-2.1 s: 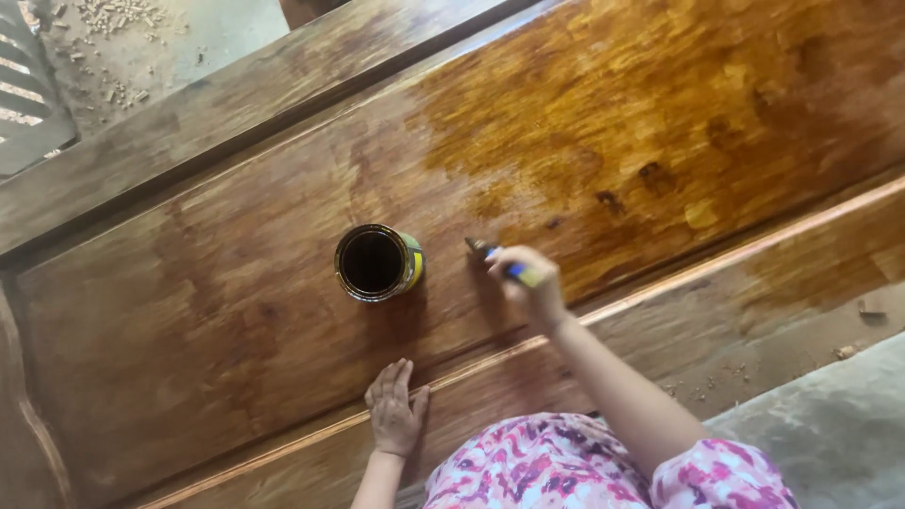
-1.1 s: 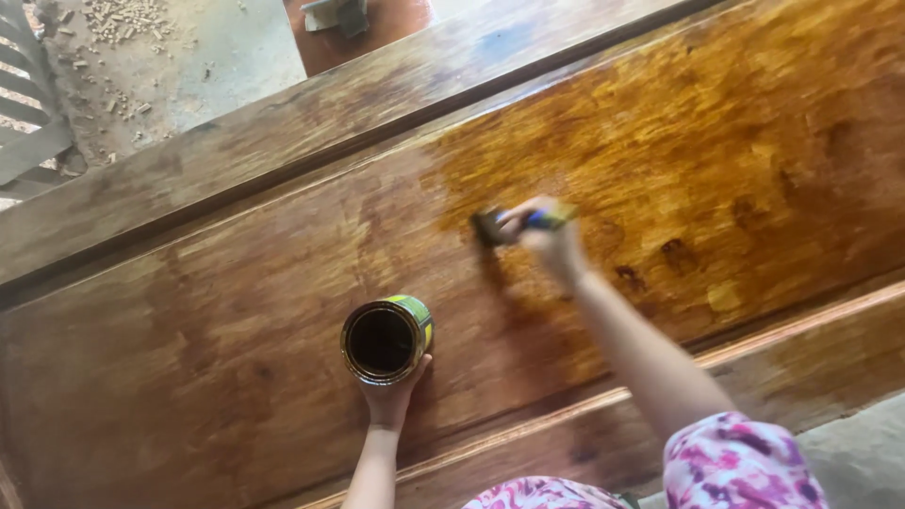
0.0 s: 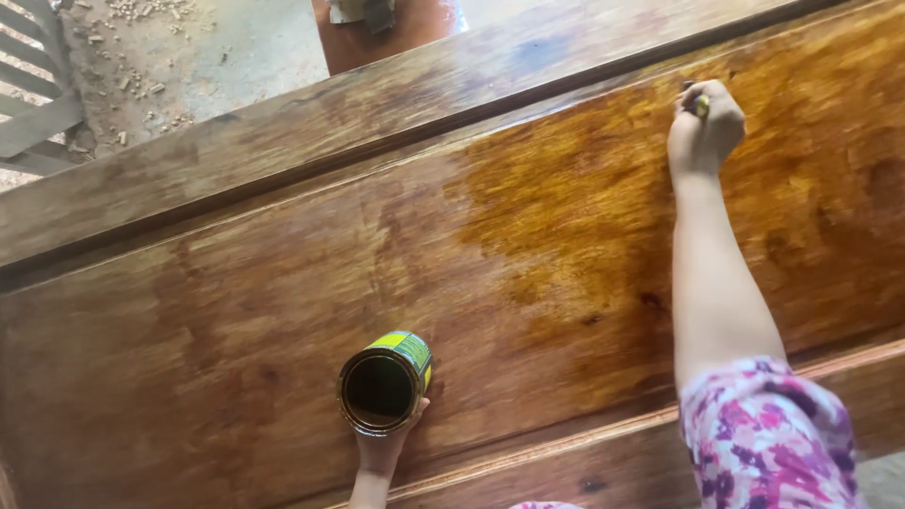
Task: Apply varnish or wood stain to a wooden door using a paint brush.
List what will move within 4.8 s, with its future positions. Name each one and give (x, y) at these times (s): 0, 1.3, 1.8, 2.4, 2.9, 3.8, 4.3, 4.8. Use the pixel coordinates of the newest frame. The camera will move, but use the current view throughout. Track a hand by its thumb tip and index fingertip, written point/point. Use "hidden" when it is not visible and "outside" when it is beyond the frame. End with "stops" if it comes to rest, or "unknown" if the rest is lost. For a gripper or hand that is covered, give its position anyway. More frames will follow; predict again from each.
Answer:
paint brush with blue and yellow handle: (696, 100) (497, 441) (446, 499) outside (489, 501) (420, 490) (439, 493) (473, 476)
open green and yellow varnish can: (386, 382) (430, 439) (442, 462) (457, 483) (453, 494) (396, 441) (400, 439) (406, 432)
left hand: (430, 404)/(387, 363) (465, 446)/(393, 417) (477, 473)/(401, 449) (485, 479)/(431, 466) (491, 494)/(444, 493) (421, 461)/(344, 440) (421, 463)/(347, 435) (426, 461)/(351, 433)
right hand: (691, 95)/(684, 96) (487, 443)/(495, 425) (444, 504)/(440, 487) outside/(482, 506) (480, 506)/(491, 483) (410, 487)/(427, 482) (429, 485)/(450, 488) (471, 467)/(490, 465)

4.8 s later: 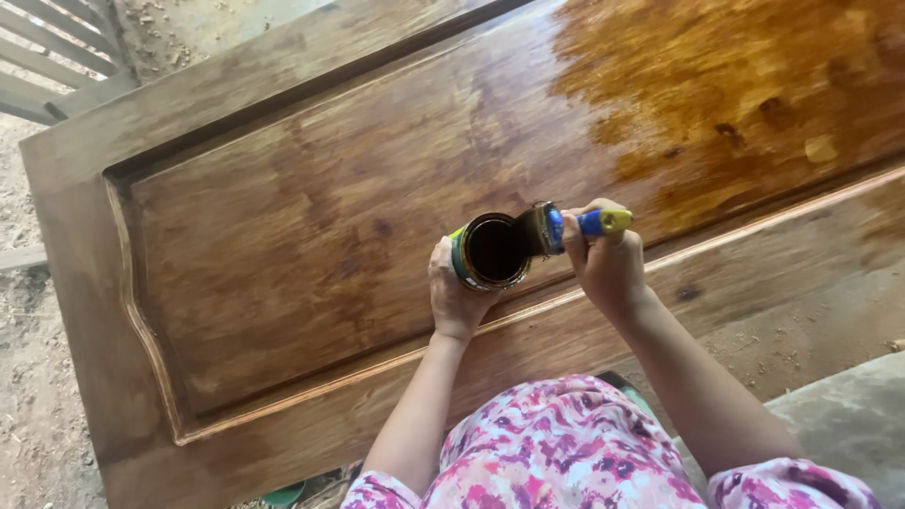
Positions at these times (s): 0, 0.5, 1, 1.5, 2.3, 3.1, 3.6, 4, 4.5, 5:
paint brush with blue and yellow handle: (568, 226) (646, 193) (557, 258) (708, 219) (756, 225) (641, 200) (561, 215) (567, 187) (602, 143) (560, 145)
open green and yellow varnish can: (489, 252) (440, 256) (362, 270) stops
left hand: (507, 278)/(446, 241) (476, 284)/(413, 252) (403, 286)/(349, 267) (406, 321)/(329, 302) (409, 323)/(336, 302) (411, 324)/(337, 304) (410, 323)/(336, 302) (408, 324)/(334, 301) (406, 326)/(333, 303) (400, 328)/(326, 309)
right hand: (566, 219)/(583, 213) (684, 185)/(677, 189) (558, 259)/(565, 250) (704, 214)/(706, 215) (763, 219)/(762, 223) (645, 192)/(649, 195) (556, 221)/(554, 219) (569, 184)/(574, 183) (597, 147)/(588, 149) (567, 131)/(568, 133)

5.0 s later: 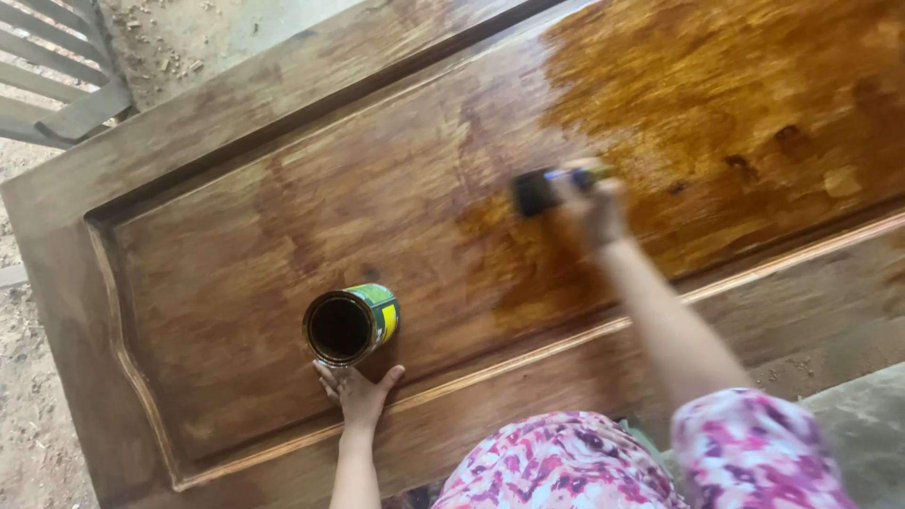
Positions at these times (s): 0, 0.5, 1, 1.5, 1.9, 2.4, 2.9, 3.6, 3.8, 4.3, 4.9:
paint brush with blue and yellow handle: (557, 185) (621, 149) (531, 182) (648, 169) (575, 220) (686, 150) (704, 121) (628, 156) (554, 189) (734, 121) (530, 267)
right hand: (564, 171)/(565, 172) (615, 150)/(620, 155) (535, 171)/(539, 173) (645, 182)/(652, 189) (571, 218)/(576, 216) (682, 146)/(691, 147) (696, 113)/(701, 116) (618, 145)/(627, 146) (559, 176)/(564, 179) (744, 117)/(749, 110) (532, 279)/(527, 268)

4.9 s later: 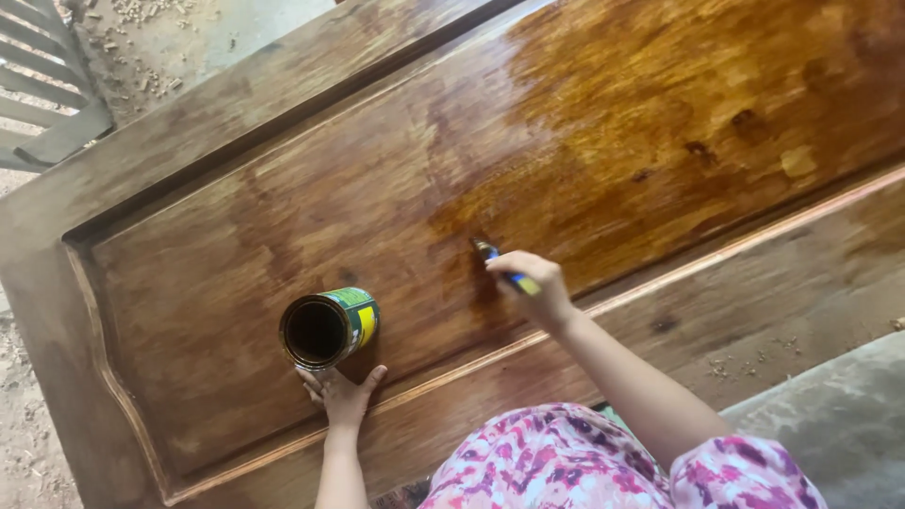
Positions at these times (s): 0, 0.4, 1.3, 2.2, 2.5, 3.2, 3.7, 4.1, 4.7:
paint brush with blue and yellow handle: (501, 264) (684, 230) (728, 241) (737, 276) (625, 317) (625, 310) (581, 320) (666, 273) (704, 278)
right hand: (503, 276)/(498, 266) (692, 219)/(696, 219) (739, 234)/(743, 243) (739, 274)/(742, 286) (632, 309)/(639, 327) (626, 305)/(631, 307) (579, 314)/(586, 324) (674, 265)/(669, 281) (711, 272)/(722, 286)

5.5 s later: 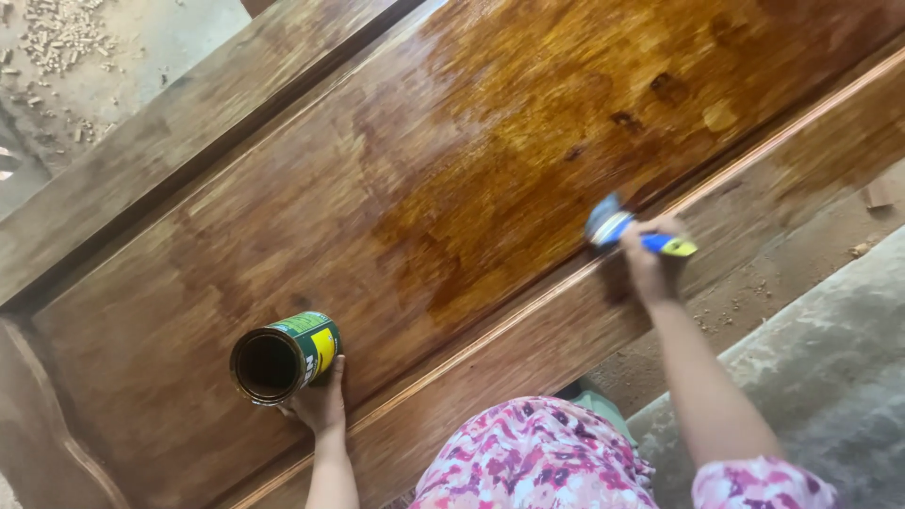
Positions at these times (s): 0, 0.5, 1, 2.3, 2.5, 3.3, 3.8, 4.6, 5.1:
paint brush with blue and yellow handle: (633, 235) (748, 161) (733, 142) (373, 241) (304, 225) (198, 309) (233, 323) (214, 322) (229, 288)
open green and yellow varnish can: (286, 358) (288, 352) (290, 352) (244, 315) stops
left hand: (341, 358)/(294, 354) (344, 357)/(291, 351) (344, 357)/(299, 354) (301, 328)/(255, 333) (249, 350)/(214, 382) (240, 384)/(224, 424) (239, 384)/(221, 424) (239, 386)/(223, 427) (236, 390)/(221, 432)
right hand: (632, 228)/(635, 238) (777, 145)/(778, 152) (745, 123)/(756, 136) (380, 231)/(388, 219) (301, 218)/(316, 193) (202, 325)/(192, 308) (242, 321)/(238, 316) (224, 331)/(214, 318) (238, 288)/(230, 277)

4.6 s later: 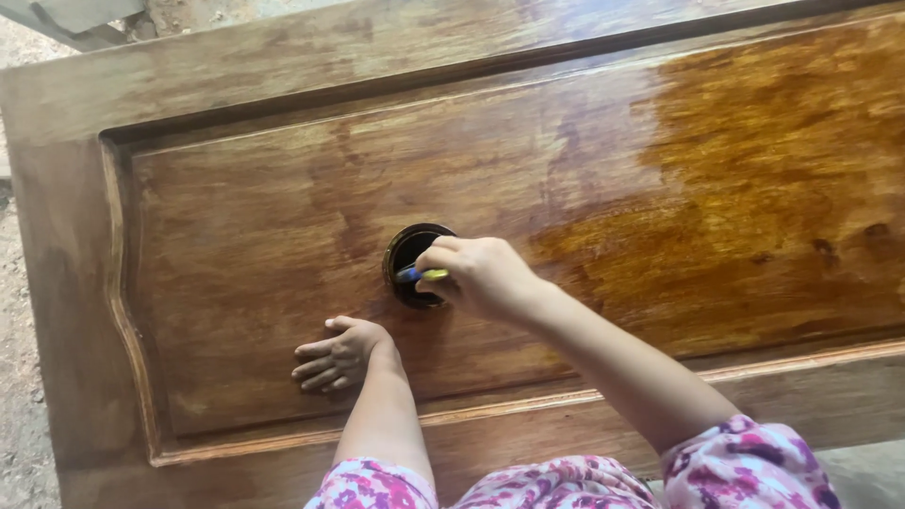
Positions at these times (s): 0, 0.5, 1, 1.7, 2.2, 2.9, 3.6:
paint brush with blue and yellow handle: (420, 274) (445, 245) (446, 252) (338, 290) (327, 270) (340, 246) (501, 223)
right hand: (425, 289)/(424, 271) (455, 249)/(454, 234) (456, 257)/(457, 240) (358, 289)/(372, 274) (363, 264)/(368, 255) (343, 265)/(359, 241) (538, 202)/(531, 201)

